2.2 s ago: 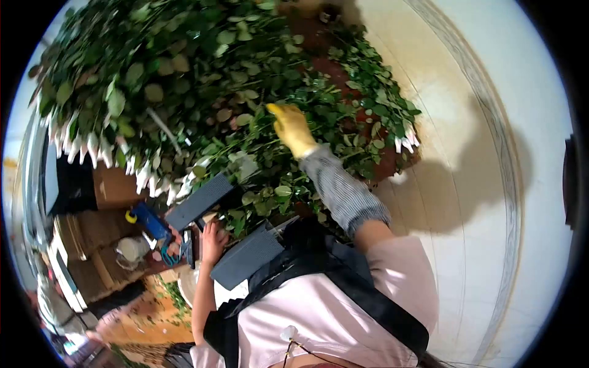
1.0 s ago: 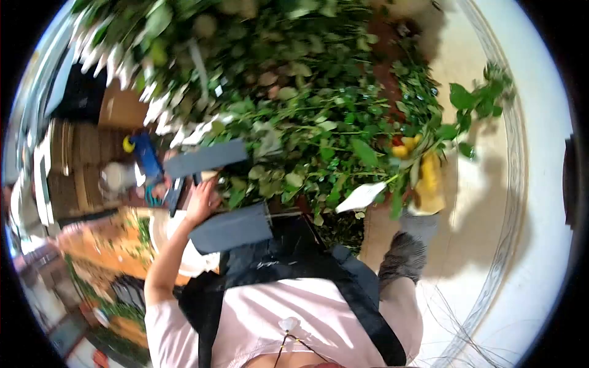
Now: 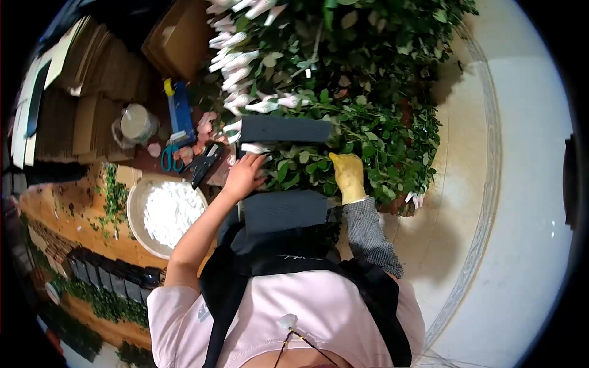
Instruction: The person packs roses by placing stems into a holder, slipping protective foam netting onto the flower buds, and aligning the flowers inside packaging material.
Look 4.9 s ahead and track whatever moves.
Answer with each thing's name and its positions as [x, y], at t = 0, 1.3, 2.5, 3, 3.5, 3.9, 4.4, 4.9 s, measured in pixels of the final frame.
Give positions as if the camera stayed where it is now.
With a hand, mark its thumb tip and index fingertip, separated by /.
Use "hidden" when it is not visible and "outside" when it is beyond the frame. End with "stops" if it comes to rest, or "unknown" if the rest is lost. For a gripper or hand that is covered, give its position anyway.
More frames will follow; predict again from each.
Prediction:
pink rose with leafy stem: hidden hidden [392, 106] [416, 129] [315, 165] [344, 161] [364, 99] [364, 99]
right hand: [333, 164]/[329, 159] [345, 159]/[350, 153] [422, 122]/[425, 112] [425, 141]/[427, 134] [329, 174]/[327, 166] [379, 172]/[380, 155] [373, 148]/[377, 136] [415, 148]/[421, 135]

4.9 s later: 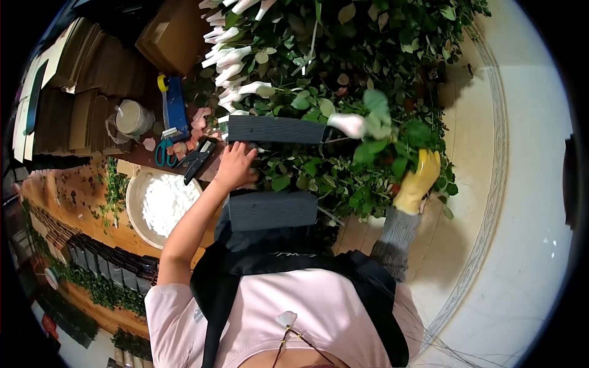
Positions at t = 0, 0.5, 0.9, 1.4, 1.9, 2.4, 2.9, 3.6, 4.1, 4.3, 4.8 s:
pink rose with leafy stem: [400, 145] [430, 111] [442, 141] [370, 169] [310, 156] [271, 144] stops
white foam bud net: hidden hidden hidden hidden hidden [243, 169] [243, 169] [243, 169] [201, 159] hidden hidden
white foam bud net: hidden hidden hidden hidden hidden [247, 159] [247, 159] [247, 159] [247, 159] [247, 159] [220, 155]
white foam bud net: [348, 124] [428, 51] [435, 109] [295, 185] [267, 164] [245, 146] stops
left hand: [253, 175]/[251, 152] [252, 173]/[251, 155] [254, 173]/[254, 152] [257, 175]/[254, 155] [245, 173]/[243, 156] [237, 174]/[232, 177] [247, 185]/[237, 190] [214, 172]/[210, 179] [204, 163]/[208, 166] [223, 160]/[217, 168] [212, 160]/[213, 161]
right hand: [414, 155]/[422, 141] [423, 125]/[431, 118] [440, 143]/[449, 137] [400, 168]/[390, 152] [314, 165]/[316, 158] [260, 185]/[267, 180] [264, 186]/[259, 176] [262, 182]/[260, 172] [265, 173]/[270, 170] [257, 163]/[261, 155] [261, 160]/[265, 152]

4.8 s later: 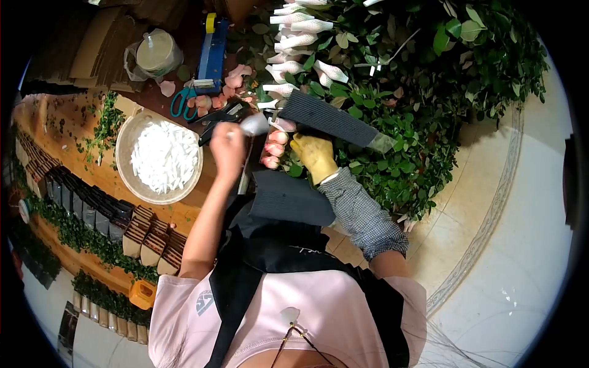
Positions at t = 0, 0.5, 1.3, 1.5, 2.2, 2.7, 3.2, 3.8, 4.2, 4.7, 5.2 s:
pink rose with leafy stem: [341, 147] [335, 141] [329, 139] [327, 141] [330, 148] [317, 140] [320, 139] [315, 137] [315, 138] [318, 136] [322, 140]
white foam bud net: [284, 125] [288, 128] [180, 161] hidden hidden hidden hidden hidden hidden hidden hidden
left hand: [242, 128]/[241, 129] [274, 124]/[270, 125] [180, 161]/[169, 158] [165, 159]/[154, 156] [265, 155]/[253, 149] [274, 157]/[274, 150] [279, 135]/[275, 121] [280, 138]/[273, 117] [286, 140]/[271, 117] [279, 138]/[274, 121] [279, 139]/[274, 124]
right hand: [292, 142]/[296, 134] [304, 141]/[311, 128] [305, 142]/[311, 133] [305, 152]/[306, 138] [283, 158]/[287, 147] [294, 145]/[298, 139] [297, 151]/[299, 137] [292, 142]/[298, 134] [291, 141]/[293, 128] [295, 144]/[295, 133] [289, 140]/[287, 126]

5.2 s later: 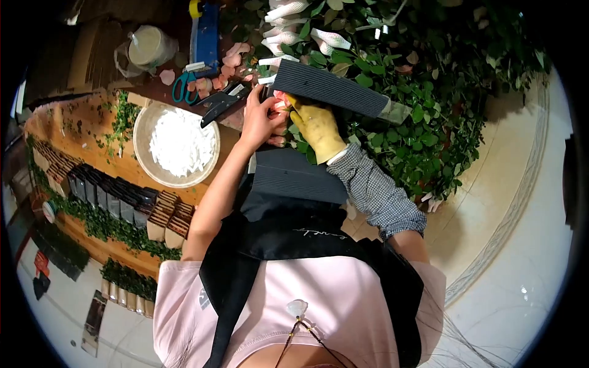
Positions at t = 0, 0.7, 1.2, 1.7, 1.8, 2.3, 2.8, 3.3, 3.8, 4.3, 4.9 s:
black corrugated wrapping sheet: hidden hidden hidden hidden hidden [288, 30] [339, 59] [326, 64] [331, 60] [336, 58] [330, 62]
small brown cardboard strip: hidden hidden hidden hidden hidden hidden hidden hidden [60, 80] [80, 53] [165, 145]
left hand: [284, 114]/[278, 99] [294, 127]/[293, 131] [295, 127]/[297, 128] [296, 129]/[296, 127] [295, 129]/[296, 128] [253, 118]/[264, 123] [265, 129]/[253, 131] [319, 107]/[319, 92] [164, 82]/[155, 74] [96, 65]/[75, 69] [171, 164]/[153, 126]
right hand: [295, 114]/[292, 100] [296, 120]/[294, 104] [214, 2]/outside unknown

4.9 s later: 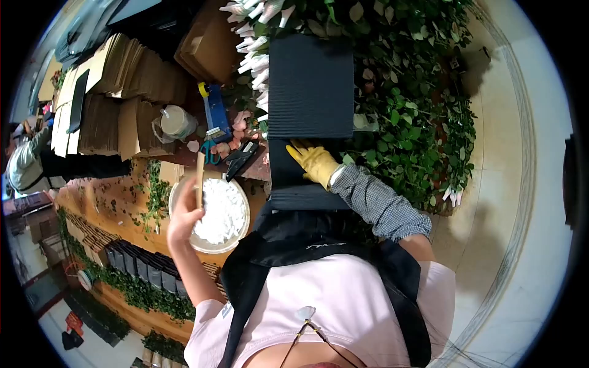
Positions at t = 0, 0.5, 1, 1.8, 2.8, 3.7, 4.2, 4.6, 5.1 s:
black corrugated wrapping sheet: [310, 106] [312, 102] [321, 99] stops
small brown cardboard strip: [200, 179] [289, 160] [289, 164] [288, 157] [290, 156] [287, 147] stops
pink rose with leafy stem: hidden hidden hidden [382, 128] [424, 111] [358, 185] [359, 185] [335, 178] [335, 178]
pink rose with leafy stem: hidden hidden hidden hidden hidden [405, 102] [454, 109] [349, 168] [351, 169]
left hand: [205, 196]/[189, 173] [281, 163]/[280, 165] [287, 163]/[278, 162] [291, 167]/[286, 161] [296, 167]/[288, 162] [296, 178]/[298, 168] [291, 184]/[301, 175] [292, 178]/[294, 171] [293, 181]/[297, 166]
right hand: [302, 168]/[293, 150] [309, 163]/[305, 153] [300, 170]/[290, 142] [384, 145]/[391, 129] [447, 126]/[447, 120] [399, 109]/[400, 98] [452, 132]/[452, 123] [364, 173]/[361, 173] [373, 156]/[373, 145]

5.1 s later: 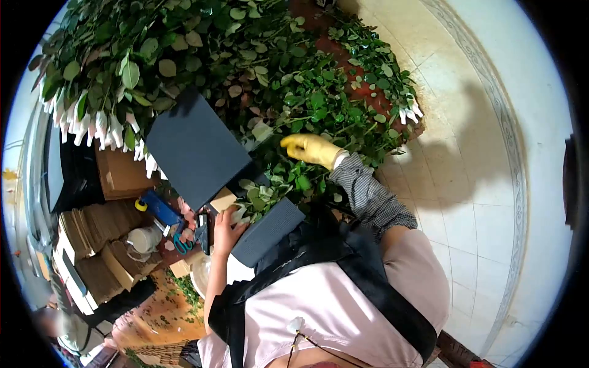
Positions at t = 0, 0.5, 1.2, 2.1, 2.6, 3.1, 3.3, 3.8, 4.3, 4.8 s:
pink rose with leafy stem: hidden [301, 71] [288, 167] [273, 177] [273, 177] [273, 177] [273, 177] hidden hidden hidden
small bunch of netted roses: hidden hidden hidden [121, 39] [151, 38] [197, 79] [231, 53] [154, 144] [160, 176] [241, 10]
right hand: [289, 155]/[283, 145] [318, 72]/[311, 65] [305, 160]/[302, 158] [136, 25]/[131, 20] [176, 0]/[172, 2] [200, 49]/[196, 52] [232, 11]/[229, 13] [163, 105]/[148, 105] [166, 194]/[157, 184] outside

